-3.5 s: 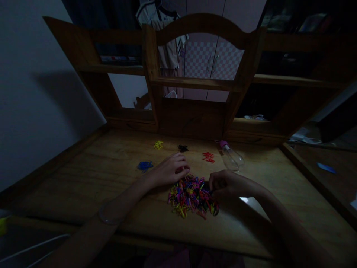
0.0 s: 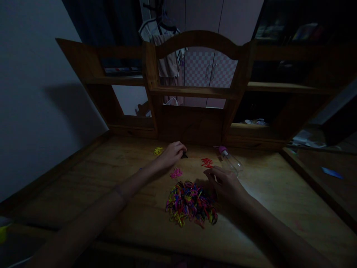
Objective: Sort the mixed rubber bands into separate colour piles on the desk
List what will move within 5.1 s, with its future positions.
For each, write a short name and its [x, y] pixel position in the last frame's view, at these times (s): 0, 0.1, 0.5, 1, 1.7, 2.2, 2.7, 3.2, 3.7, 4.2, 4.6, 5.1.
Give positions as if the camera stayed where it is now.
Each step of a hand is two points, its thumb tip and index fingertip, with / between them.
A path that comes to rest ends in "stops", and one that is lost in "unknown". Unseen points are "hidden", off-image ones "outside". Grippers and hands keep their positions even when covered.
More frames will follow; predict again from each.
yellow rubber band: hidden hidden hidden hidden hidden [205, 202] [157, 148] hidden hidden hidden hidden hidden
left hand: [183, 153]/[189, 154] [185, 147]/[190, 149] [184, 148]/[187, 151] [172, 200]/[175, 197] [181, 197]/[184, 187] [205, 209]/[206, 202] [158, 149]/[159, 147] [178, 184]/[182, 178] [194, 201]/[202, 191] [193, 201]/[200, 192] [196, 201]/[198, 199] [198, 197]/[198, 198]
right hand: [210, 176]/[205, 176] [211, 177]/[205, 176] [214, 175]/[209, 176] [223, 189]/[219, 188] [224, 197]/[221, 195] [210, 209]/[207, 202] [214, 177]/[209, 173] [212, 175]/[209, 174] [206, 199]/[199, 193] [204, 198]/[202, 195] [205, 191]/[205, 190] [207, 184]/[205, 185]

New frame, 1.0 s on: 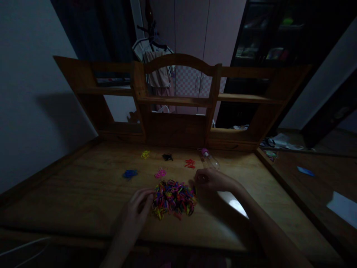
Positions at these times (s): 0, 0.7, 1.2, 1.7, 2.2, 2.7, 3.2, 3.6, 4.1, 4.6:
yellow rubber band: hidden hidden [181, 195] [143, 152] hidden hidden hidden hidden hidden hidden
left hand: [153, 196]/[157, 194] [161, 193]/[166, 185] [179, 200]/[182, 195] [144, 152]/[146, 150] [159, 181]/[164, 177] [172, 196]/[180, 187] [172, 196]/[179, 189] [174, 196]/[177, 195] [175, 192]/[176, 193] [177, 178]/[179, 175]
right hand: [201, 185]/[198, 184] [200, 192]/[198, 191] [183, 199]/[183, 195] [191, 173]/[188, 171] [191, 173]/[189, 173] [184, 194]/[179, 190] [182, 193]/[181, 191] [182, 186]/[184, 186] [184, 180]/[184, 182] [184, 182]/[182, 182]

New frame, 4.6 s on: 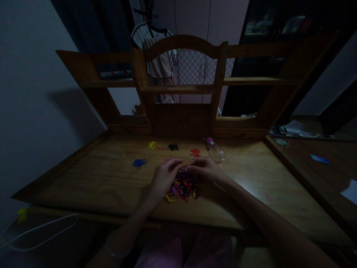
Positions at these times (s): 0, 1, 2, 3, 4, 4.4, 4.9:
yellow rubber band: [185, 164] [192, 162] [154, 143] hidden hidden hidden hidden
left hand: [182, 165]/[184, 162] [188, 170]/[194, 162] [157, 143]/[156, 142] [158, 188]/[164, 181] [169, 196]/[170, 197] [166, 193]/[170, 191] [168, 193]/[171, 191]
right hand: [189, 168]/[187, 169] [189, 166]/[187, 170] [202, 153]/[199, 158] [200, 159]/[199, 164] [195, 161]/[195, 171] [194, 163]/[196, 172] [192, 166]/[196, 174]

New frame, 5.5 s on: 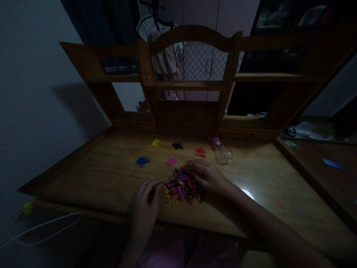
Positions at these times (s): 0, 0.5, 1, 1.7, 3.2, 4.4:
blue rubber band: hidden hidden [171, 180] [172, 180] [144, 160] hidden
left hand: [161, 186]/[163, 183] [166, 180]/[170, 175] [169, 182]/[173, 179] [170, 183]/[174, 180] [142, 160]/[141, 159] [168, 179]/[171, 176]
right hand: [195, 174]/[187, 165] [192, 174]/[186, 170] [192, 177]/[188, 175] [191, 173]/[190, 174] [193, 171]/[191, 174] [194, 169]/[195, 170]

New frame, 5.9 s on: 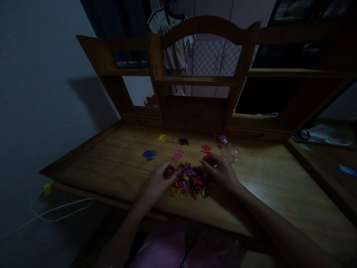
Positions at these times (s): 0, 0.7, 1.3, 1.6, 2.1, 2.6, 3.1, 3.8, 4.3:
pink rubber band: hidden hidden [199, 161] [201, 159] [195, 158] [182, 150] hidden hidden hidden
blue rubber band: hidden hidden [177, 170] [174, 170] [160, 166] [161, 167] [142, 154] hidden hidden
left hand: [178, 173]/[177, 172] [178, 173]/[177, 174] [176, 171]/[175, 169] [172, 171]/[173, 167] [157, 168]/[157, 165] [160, 168]/[161, 167] [142, 153]/[143, 152] [163, 170]/[163, 165] [169, 176]/[171, 168]
right hand: [203, 161]/[203, 164] [202, 161]/[199, 155] [201, 163]/[201, 160] [202, 160]/[203, 159] [196, 157]/[196, 157] [185, 150]/[184, 150] [210, 156]/[207, 158] [209, 159]/[206, 161] [207, 164]/[205, 165]

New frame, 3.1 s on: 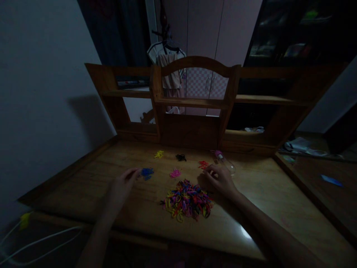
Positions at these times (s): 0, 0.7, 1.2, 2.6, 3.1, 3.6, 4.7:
left hand: [141, 172]/[141, 170] [163, 189]/[163, 184] [169, 195]/[171, 186] [170, 206]/[170, 198] [172, 212]/[172, 197] [173, 208]/[175, 196] [176, 206]/[180, 198]
right hand: [208, 172]/[206, 174] [208, 175]/[205, 177] [206, 180]/[204, 181] [215, 209]/[209, 195] [212, 206]/[210, 200] [211, 202]/[210, 199] [211, 194]/[209, 194]

